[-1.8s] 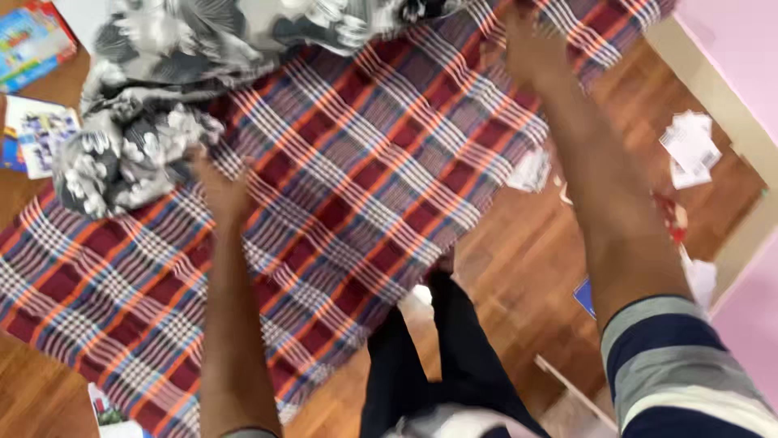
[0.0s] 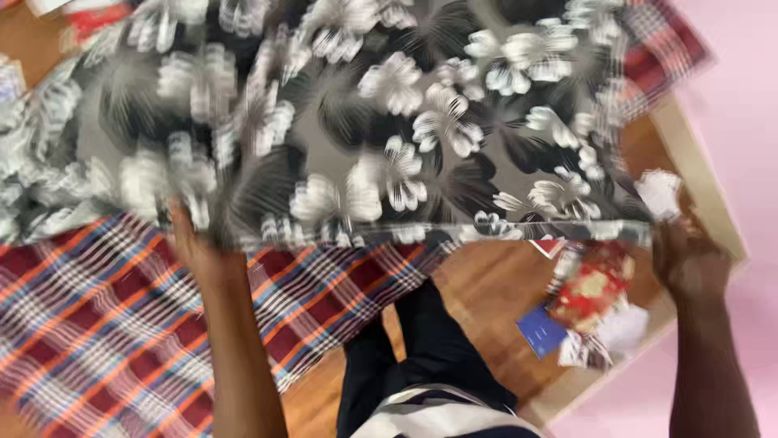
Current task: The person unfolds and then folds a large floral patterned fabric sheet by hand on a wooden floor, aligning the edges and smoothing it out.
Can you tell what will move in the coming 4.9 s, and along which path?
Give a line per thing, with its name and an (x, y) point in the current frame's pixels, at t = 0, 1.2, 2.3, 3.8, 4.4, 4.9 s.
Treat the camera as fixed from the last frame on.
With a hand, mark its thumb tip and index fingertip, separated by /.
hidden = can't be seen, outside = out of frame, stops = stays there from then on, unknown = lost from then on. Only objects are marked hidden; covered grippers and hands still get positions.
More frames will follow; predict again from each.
grey and black floral sheet: (353, 122) (348, 135) (320, 204) (340, 297) (272, 417) (236, 385)
left hand: (192, 205)/(187, 192) (286, 227)/(293, 221) (327, 371)/(322, 358) outside outside (241, 415)/(271, 395)
right hand: (659, 238)/(668, 238) (489, 287)/(476, 285) (365, 369)/(341, 336) (396, 400)/(382, 393) outside outside

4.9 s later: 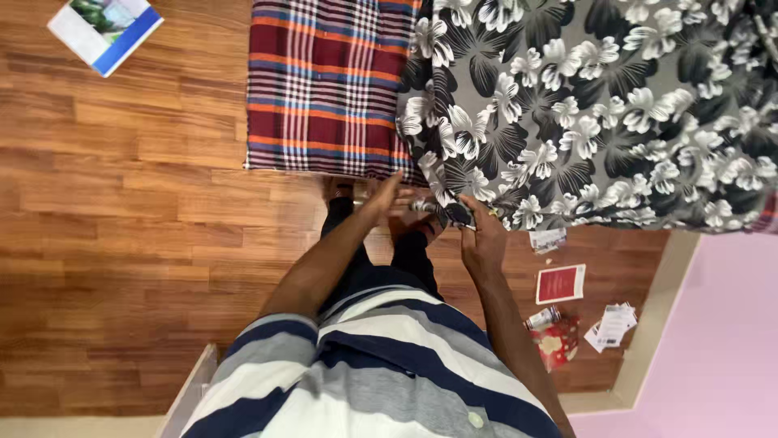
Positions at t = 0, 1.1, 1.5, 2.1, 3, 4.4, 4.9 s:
grey and black floral sheet: (583, 109) (598, 117) (544, 111) (521, 137) (452, 107) outside outside
left hand: (405, 169)/(416, 182) (441, 141)/(450, 147) outside (281, 141)/(279, 124) (254, 132)/(256, 102) outside outside
right hand: (465, 218)/(464, 195) (490, 231)/(490, 210) (418, 185)/(421, 167) (367, 255)/(366, 238) (294, 149)/(272, 132) outside (263, 75)/(245, 85)

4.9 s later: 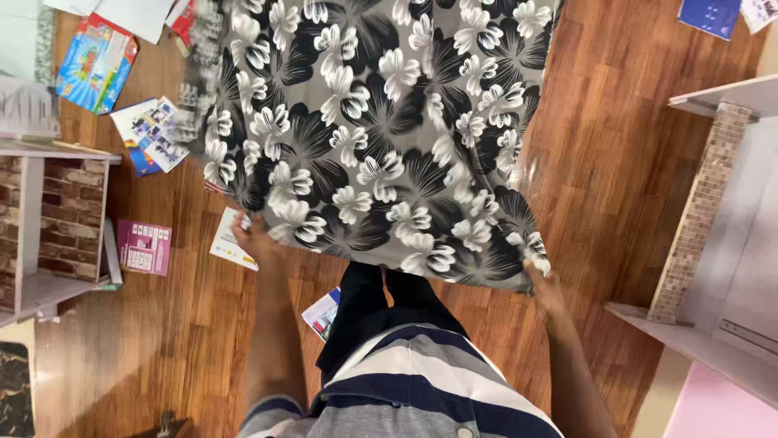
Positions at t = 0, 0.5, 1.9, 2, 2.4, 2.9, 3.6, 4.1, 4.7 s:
grey and black floral sheet: (377, 128) (388, 159) (338, 49) (324, 45) (307, 45) (309, 97) (363, 116) (377, 103) (379, 104)
left hand: (254, 210)/(241, 206) (263, 224)/(245, 215) (285, 159)/(288, 149) (280, 158)/(281, 148) (183, 122)/(191, 119) (151, 217)/(153, 214) (281, 214)/(268, 202) (375, 209)/(362, 190) (379, 206)/(361, 192)
right hand: (526, 260)/(524, 269) (579, 281)/(573, 263) (304, 171)/(304, 155) (311, 165)/(308, 156) (314, 175)/(308, 163) (342, 245)/(338, 232) (481, 212)/(497, 205) (498, 224)/(504, 221) (500, 235)/(497, 236)

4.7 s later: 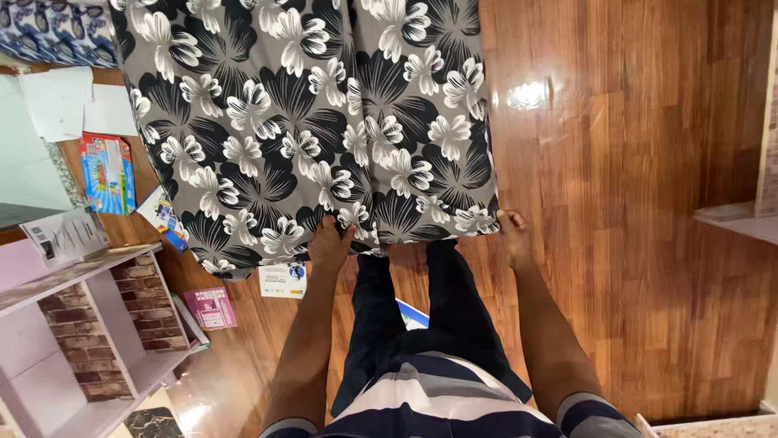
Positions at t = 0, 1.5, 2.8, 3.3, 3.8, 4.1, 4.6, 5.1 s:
grey and black floral sheet: (310, 128) (316, 116) (311, 76) (323, 67) (298, 13) outside outside outside
left hand: (355, 230)/(332, 222) (358, 230)/(333, 225) (466, 176)/(427, 159) (475, 125)/(419, 132) (447, 71)/(418, 97) outside outside outside
right hand: (501, 210)/(499, 213) (506, 218)/(514, 211) (494, 206)/(488, 189) (702, 71)/(692, 63) outside outside outside outside

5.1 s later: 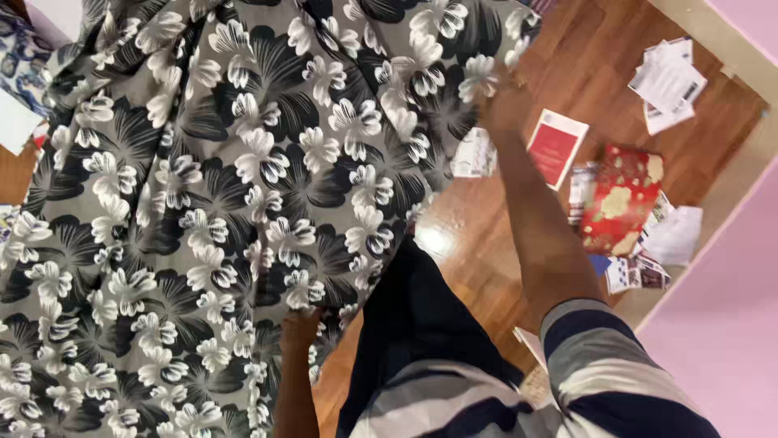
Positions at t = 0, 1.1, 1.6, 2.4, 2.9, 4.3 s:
grey and black floral sheet: (219, 189) (226, 185) (231, 200) (325, 199) (355, 79) (370, 8)
left hand: (324, 311)/(292, 311) (326, 303)/(290, 308) (328, 303)/(289, 307) (460, 184)/(431, 178) (612, 29)/(632, 24) (611, 19)/(585, 30)
right hand: (478, 85)/(496, 62) (498, 96)/(505, 93) (535, 77)/(539, 81) (582, 37)/(587, 51) (597, 23)/(602, 32) outside

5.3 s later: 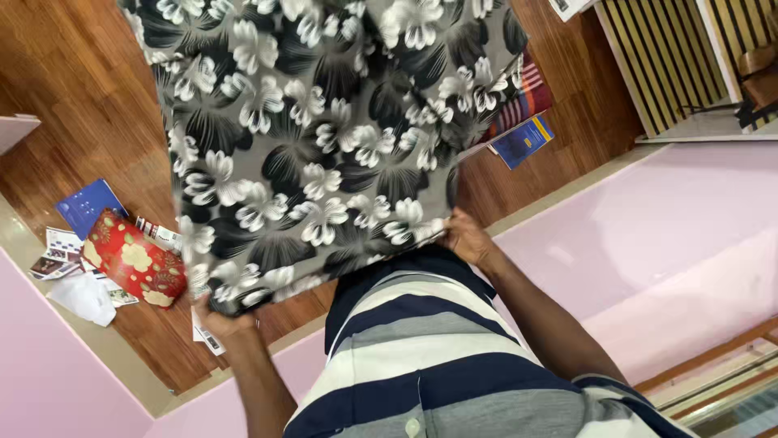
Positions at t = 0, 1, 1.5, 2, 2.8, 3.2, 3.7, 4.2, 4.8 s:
grey and black floral sheet: (322, 134) (323, 102) (304, 29) (333, 144) (359, 169) (360, 181) (338, 140) (352, 84) (350, 75)
left hand: (204, 293)/(201, 271) (192, 310)/(197, 286) outside (57, 320)/(55, 304) (177, 333)/(165, 341) (209, 349)/(193, 354) (229, 222)/(205, 224) (206, 112)/(187, 113) (329, 204)/(304, 190)
right hand: (445, 219)/(438, 208) (510, 133)/(499, 125) unknown

